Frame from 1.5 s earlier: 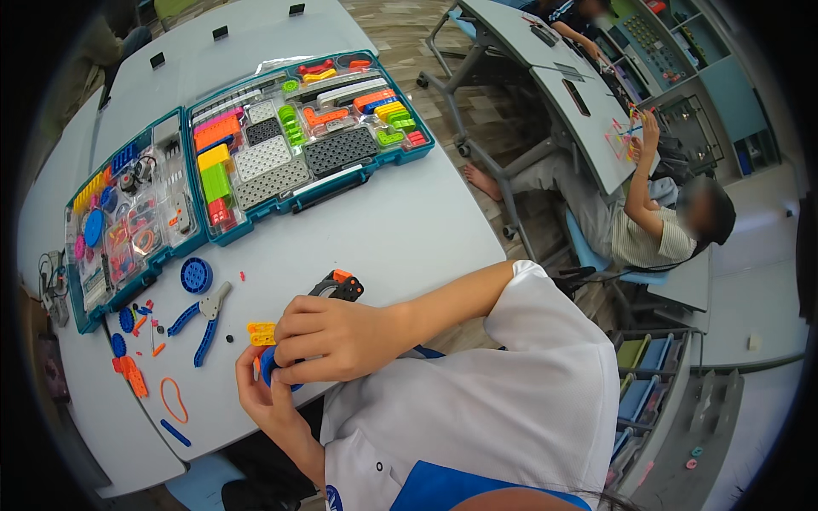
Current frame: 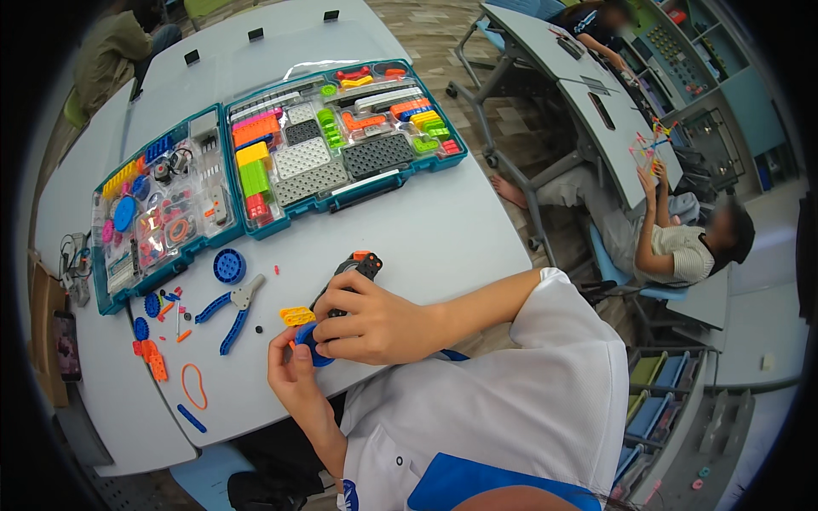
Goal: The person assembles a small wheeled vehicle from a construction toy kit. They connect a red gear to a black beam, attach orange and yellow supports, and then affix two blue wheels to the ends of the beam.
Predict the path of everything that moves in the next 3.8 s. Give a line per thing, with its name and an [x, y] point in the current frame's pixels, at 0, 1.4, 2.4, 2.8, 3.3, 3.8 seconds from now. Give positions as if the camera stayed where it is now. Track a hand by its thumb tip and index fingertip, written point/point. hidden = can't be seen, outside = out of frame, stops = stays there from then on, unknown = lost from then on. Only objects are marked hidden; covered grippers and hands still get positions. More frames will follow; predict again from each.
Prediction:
toy vehicle chassis with black beams: [332, 294] [285, 303] [214, 325] [216, 332] [203, 339] [205, 336]
blue plastic wheel: [229, 266] [229, 266] [234, 272] [237, 275] [241, 335] [241, 319]
left hand: [295, 342]/[296, 328] [300, 358]/[270, 354] [207, 390]/[214, 361] [210, 399]/[218, 350] [210, 381]/[212, 332] [215, 390]/[217, 350]
right hand: [337, 354]/[329, 348] [320, 360]/[316, 353] [253, 268]/[235, 256] [232, 257]/[216, 237] [270, 327]/[223, 303] [251, 289]/[222, 297]

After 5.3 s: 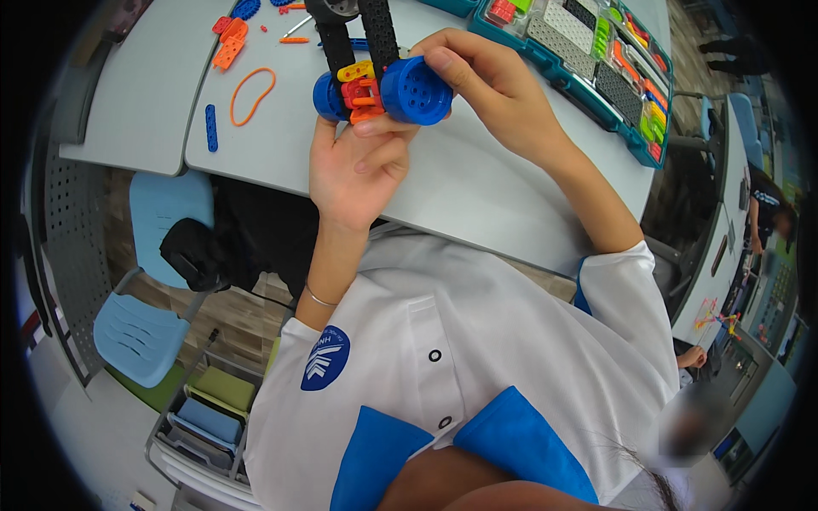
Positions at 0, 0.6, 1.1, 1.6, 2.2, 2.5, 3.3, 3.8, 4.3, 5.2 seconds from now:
toy vehicle chassis with black beams: [358, 49] [351, 50] [364, 50] [290, 73] [280, 78] [169, 110] [273, 74] [305, 58] [340, 43] [445, 77]
blue plastic wheel: [417, 92] [411, 94] [415, 94] [360, 121] [346, 116] [240, 116] [339, 99] [369, 89] [400, 85] [435, 117]
small black axle cap: [392, 96] [392, 96] [392, 96] [392, 96] hidden hidden [358, 97] hidden hidden hidden
left hand: [331, 91]/[371, 81] [323, 92]/[370, 73] [320, 97]/[391, 79] [255, 124]/[345, 77] [264, 125]/[349, 84] [188, 158]/[245, 85] [253, 125]/[327, 75] [258, 127]/[343, 69] [273, 124]/[358, 70] [350, 133]/[376, 94]
right hand: [426, 58]/[404, 70] [420, 59]/[404, 70] [423, 71]/[423, 65] [436, 81]/[426, 63] [405, 115]/[400, 95] [357, 128]/[352, 96] [373, 106]/[361, 81] [390, 92]/[381, 74] [404, 90]/[400, 77] [469, 104]/[459, 97]

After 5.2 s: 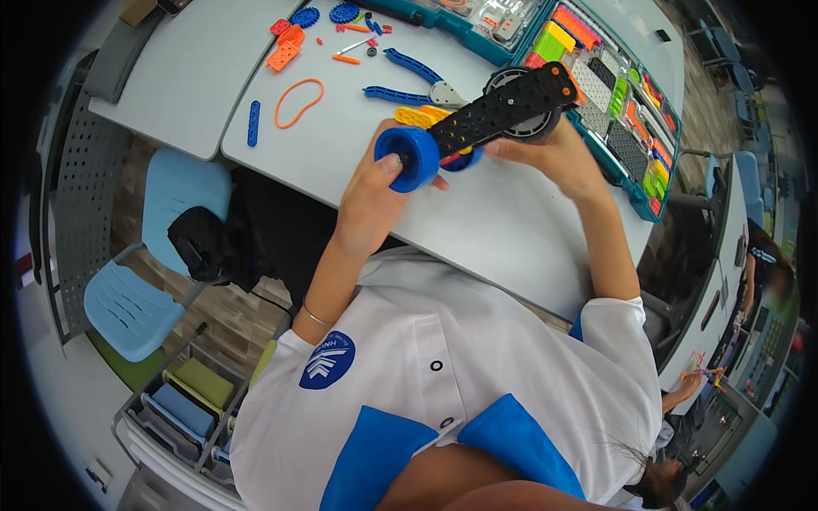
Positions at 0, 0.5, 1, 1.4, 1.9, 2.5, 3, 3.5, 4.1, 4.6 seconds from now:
toy vehicle chassis with black beams: [479, 120] [452, 171] [447, 171] [447, 168] [413, 165] [396, 166] [372, 161] [474, 178] [354, 158] [369, 136]
blue plastic wheel: [465, 155] [412, 123] [417, 125] [415, 124] [376, 125] [362, 124] [339, 122] [444, 139] [319, 120] [334, 142]
left hand: [391, 155]/[417, 124] [401, 189]/[411, 150] [388, 197]/[401, 131] [385, 209]/[383, 121] [363, 201]/[359, 115] [344, 198]/[333, 112] [310, 178]/[271, 110] [307, 176]/[265, 115] [305, 183]/[263, 124] [316, 182]/[288, 128]
right hand: [496, 148]/[488, 140] [622, 448]/[636, 497] [579, 458]/[581, 501] [591, 449]/[587, 487] [524, 444]/[497, 468] [472, 248]/[423, 184] [423, 195]/[401, 138] [507, 214]/[512, 149] [431, 196]/[417, 133] [449, 154]/[443, 102]

